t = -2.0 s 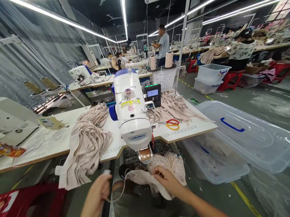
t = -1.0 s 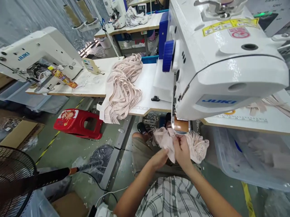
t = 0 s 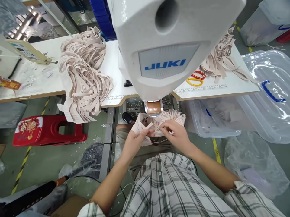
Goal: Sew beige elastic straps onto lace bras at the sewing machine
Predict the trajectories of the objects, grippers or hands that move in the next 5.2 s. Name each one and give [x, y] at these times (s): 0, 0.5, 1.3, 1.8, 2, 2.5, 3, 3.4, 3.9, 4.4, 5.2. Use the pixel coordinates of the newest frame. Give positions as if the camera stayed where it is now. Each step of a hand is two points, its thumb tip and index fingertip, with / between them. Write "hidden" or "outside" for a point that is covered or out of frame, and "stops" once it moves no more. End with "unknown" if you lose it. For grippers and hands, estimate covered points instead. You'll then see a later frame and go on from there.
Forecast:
beige lace bra: [154, 125] [155, 124] [157, 122] [160, 122] [160, 122] [163, 122] [165, 121] [165, 119] [163, 125] [155, 115] [161, 116]
left hand: [149, 128]/[151, 128] [151, 129]/[151, 126] [155, 133]/[155, 134] [157, 132]/[157, 134] [157, 132]/[157, 131] [160, 133]/[161, 129] [161, 132]/[159, 134] [163, 128]/[160, 131] [120, 131]/[140, 114] [150, 124]/[156, 113] [155, 122]/[157, 107]
right hand: [162, 127]/[160, 129] [153, 129]/[151, 130] [157, 131]/[156, 134] [159, 133]/[160, 135] [160, 133]/[160, 135] [166, 132]/[168, 130] [163, 131]/[162, 132] [162, 130]/[162, 132] [167, 123]/[161, 123] [161, 106]/[169, 107] [161, 104]/[157, 106]

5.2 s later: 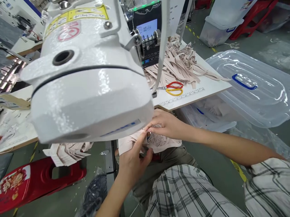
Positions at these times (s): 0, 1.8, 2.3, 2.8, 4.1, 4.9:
beige lace bra: [150, 140] [163, 142] [158, 140] [158, 139] [160, 139] [160, 142]
left hand: [148, 147]/[145, 132] [145, 144]/[138, 130] [147, 143]/[140, 129] [146, 144]/[138, 130] [155, 151]/[158, 166] [151, 152]/[153, 162]

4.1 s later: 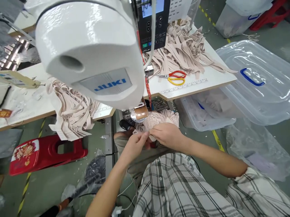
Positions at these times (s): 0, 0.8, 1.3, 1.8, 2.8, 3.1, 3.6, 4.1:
beige lace bra: [155, 122] [154, 124] [158, 129] [153, 130] [146, 128] [145, 126] [145, 127] [146, 130]
red and yellow scissors: [175, 77] [175, 77] [174, 76] [180, 89] [164, 142] [155, 141] [154, 141] [167, 97]
left hand: [149, 131]/[150, 144] [145, 130]/[146, 141] [135, 131]/[138, 137] [136, 130]/[139, 138] [132, 132]/[133, 141] [134, 131]/[136, 138] stops
right hand: [152, 133]/[153, 136] [147, 135]/[145, 137] [167, 79]/[167, 74] [181, 98]/[181, 96] [166, 146]/[159, 136] [157, 147]/[151, 135] [154, 143]/[149, 136] [165, 102]/[167, 95]

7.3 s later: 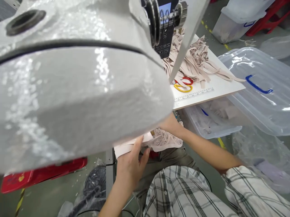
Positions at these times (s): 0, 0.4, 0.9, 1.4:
right hand: [148, 111]/[145, 109] [154, 117]/[153, 116] [156, 128]/[156, 126] [154, 137]/[156, 132]

